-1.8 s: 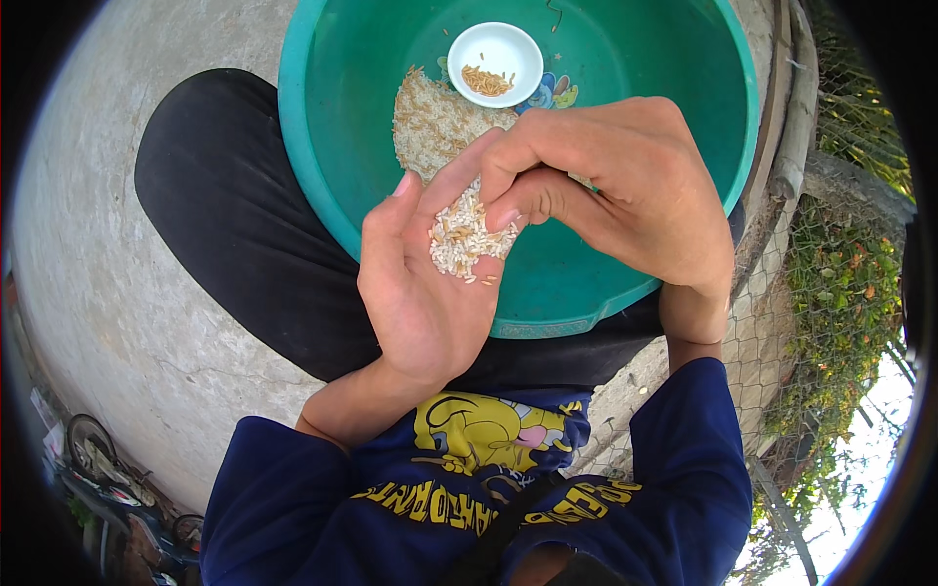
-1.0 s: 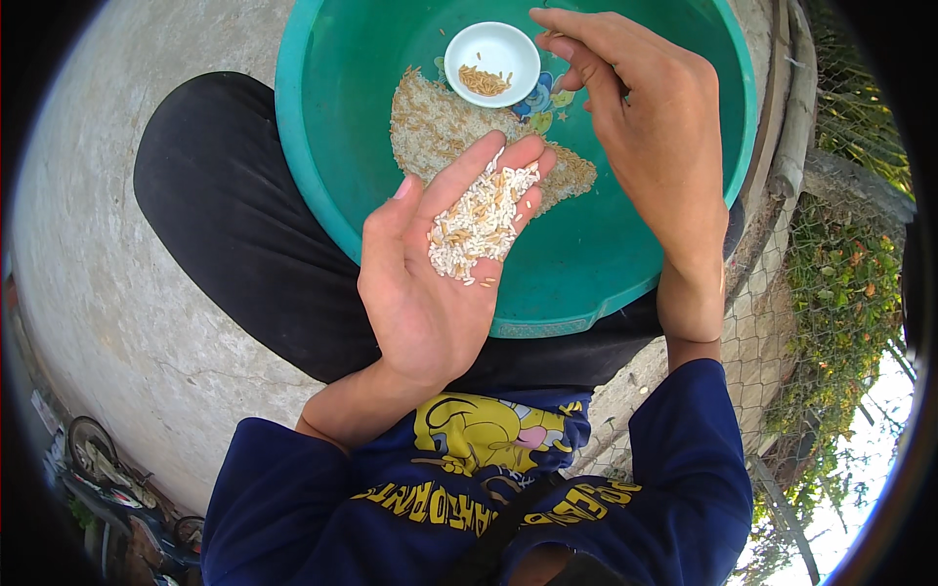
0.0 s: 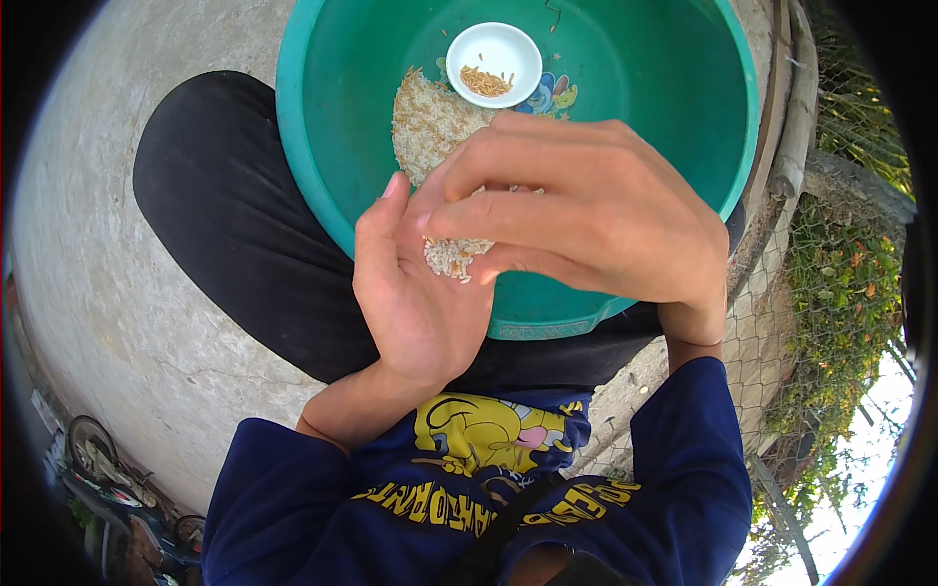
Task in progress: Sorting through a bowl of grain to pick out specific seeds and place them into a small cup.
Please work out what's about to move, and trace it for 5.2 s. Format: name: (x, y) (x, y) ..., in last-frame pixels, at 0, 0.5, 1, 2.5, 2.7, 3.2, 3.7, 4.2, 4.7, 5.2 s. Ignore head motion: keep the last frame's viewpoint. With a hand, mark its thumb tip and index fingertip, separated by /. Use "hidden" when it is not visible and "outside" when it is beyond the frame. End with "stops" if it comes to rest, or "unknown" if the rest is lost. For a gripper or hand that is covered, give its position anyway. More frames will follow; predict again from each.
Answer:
handful of rice grains: (457, 252) (469, 256) (469, 242) (470, 233) (462, 245) (465, 251) (467, 250) (468, 245) (473, 229) (480, 221)
left hand: (378, 178)/(483, 142) (396, 177)/(497, 153) (377, 181)/(505, 139) (385, 181)/(485, 149) (388, 175)/(492, 146) (398, 177)/(495, 147) (396, 178)/(490, 148) (393, 179)/(485, 146) (394, 177)/(494, 146) (399, 172)/(501, 139)
right hand: (497, 243)/(454, 204) (499, 239)/(484, 222) (509, 197)/(476, 193) (502, 201)/(473, 170) (502, 249)/(474, 214) (507, 232)/(476, 217) (508, 232)/(470, 215) (503, 219)/(466, 206) (516, 167)/(480, 163) (533, 93)/(509, 79)

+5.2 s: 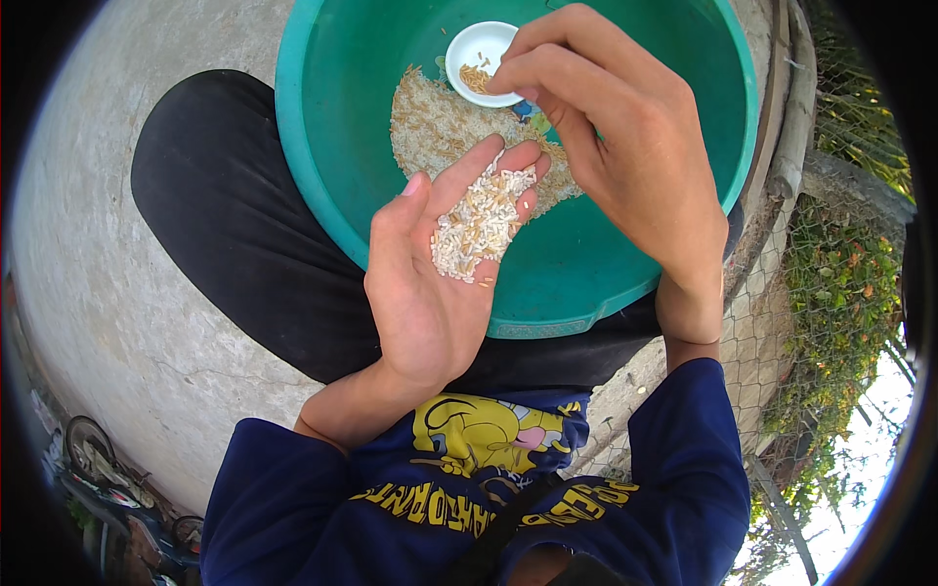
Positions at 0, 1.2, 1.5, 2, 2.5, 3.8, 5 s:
handful of rice grains: (479, 221) (468, 228) (473, 222) (478, 220) (466, 237) (479, 232) hidden
right hand: (533, 94)/(510, 79) (516, 186)/(494, 171) (521, 152)/(497, 140) (571, 35)/(575, 17) (501, 209)/(470, 186) (508, 178)/(495, 169) (595, 27)/(607, 33)

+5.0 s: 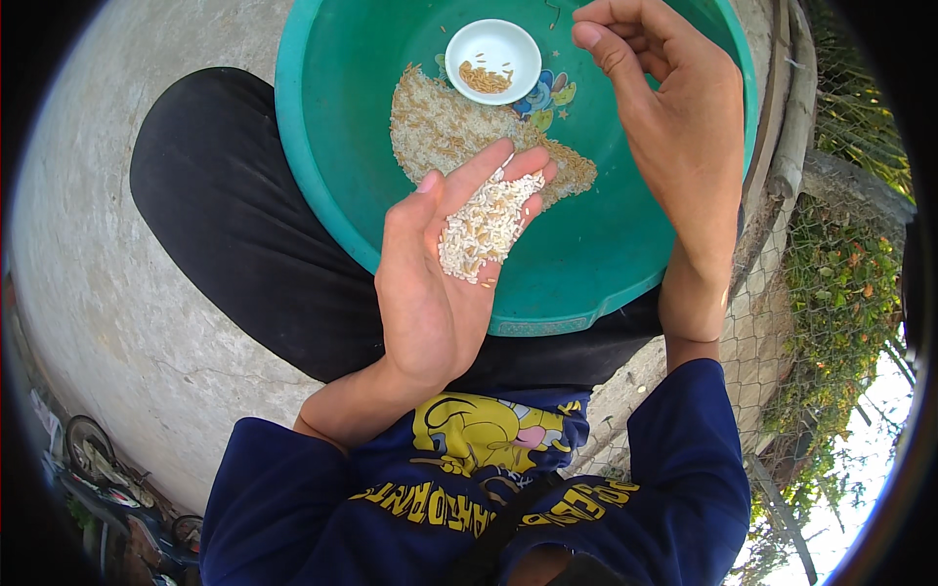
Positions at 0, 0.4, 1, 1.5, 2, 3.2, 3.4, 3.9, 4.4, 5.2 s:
green plastic basin: (516, 107) (516, 107) (516, 107) (516, 107) (516, 107) (516, 107) (516, 107) (689, 143) (637, 123) (548, 108)
small white cup: (492, 62) (492, 62) (492, 62) (492, 62) (492, 62) (492, 62) (492, 62) (656, 98) (614, 87) (509, 65)
handful of rice grains: hidden (485, 223) (484, 223) (461, 258) (473, 238) (470, 220) (500, 175) hidden hidden hidden
right hand: (596, 25)/(608, 31) (603, 17)/(609, 23) (554, 65)/(544, 36) (489, 246)/(473, 234) (516, 216)/(490, 198) (536, 106)/(509, 77) (561, 59)/(538, 20) (797, 60)/(817, 26) (775, 82)/(782, 50) (706, 59)/(708, 15)

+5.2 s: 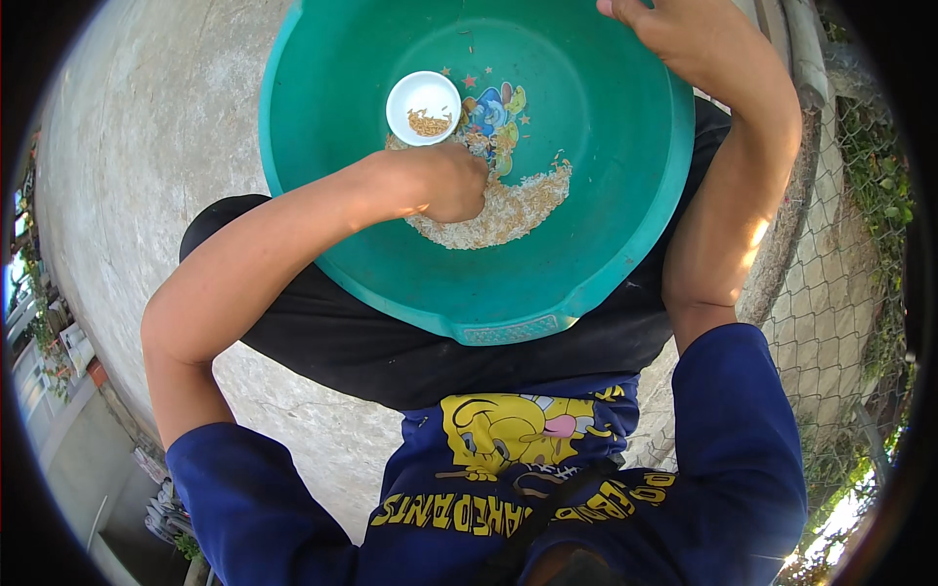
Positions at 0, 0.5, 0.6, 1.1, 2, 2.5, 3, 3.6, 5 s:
green plastic basin: (476, 129) (479, 129) (478, 131) (468, 119) (497, 23) (552, 18) (490, 87) (555, 198) (549, 185)
small white cup: (424, 108) (427, 106) (427, 107) (427, 108) outside outside (457, 100) (524, 227) (510, 215)
handful of rice grains: hidden hidden hidden hidden hidden (564, 46) (572, 26) (559, 76) (622, 200)
left hand: (462, 197)/(458, 191) (489, 214)/(469, 202) (492, 218)/(468, 213) (547, 198)/(491, 216) (565, 51)/(507, 71) (594, 17)/(565, 33) (608, 9)/(578, 18) (593, 0)/(580, 52) (629, 136)/(673, 154)
right hand: outside (616, 15)/outside (612, 15)/outside (591, 8)/outside outside outside (651, 8)/outside (670, 113)/(656, 48) (666, 237)/(661, 211)

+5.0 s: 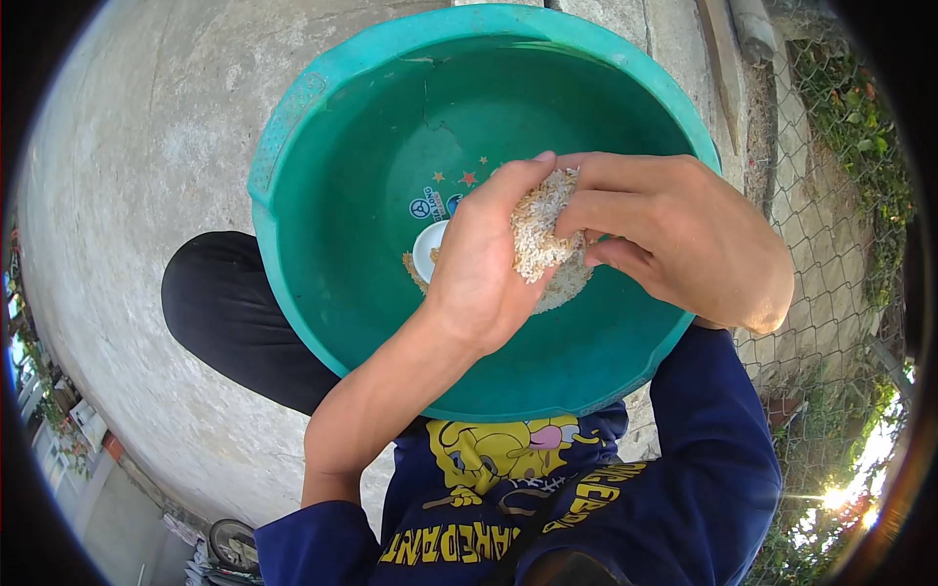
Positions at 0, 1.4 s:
handful of rice grains: (544, 227) (393, 151)
left hand: (539, 158)/(592, 163) (348, 98)/(403, 69)
right hand: (601, 252)/(587, 228) (487, 200)/(421, 126)

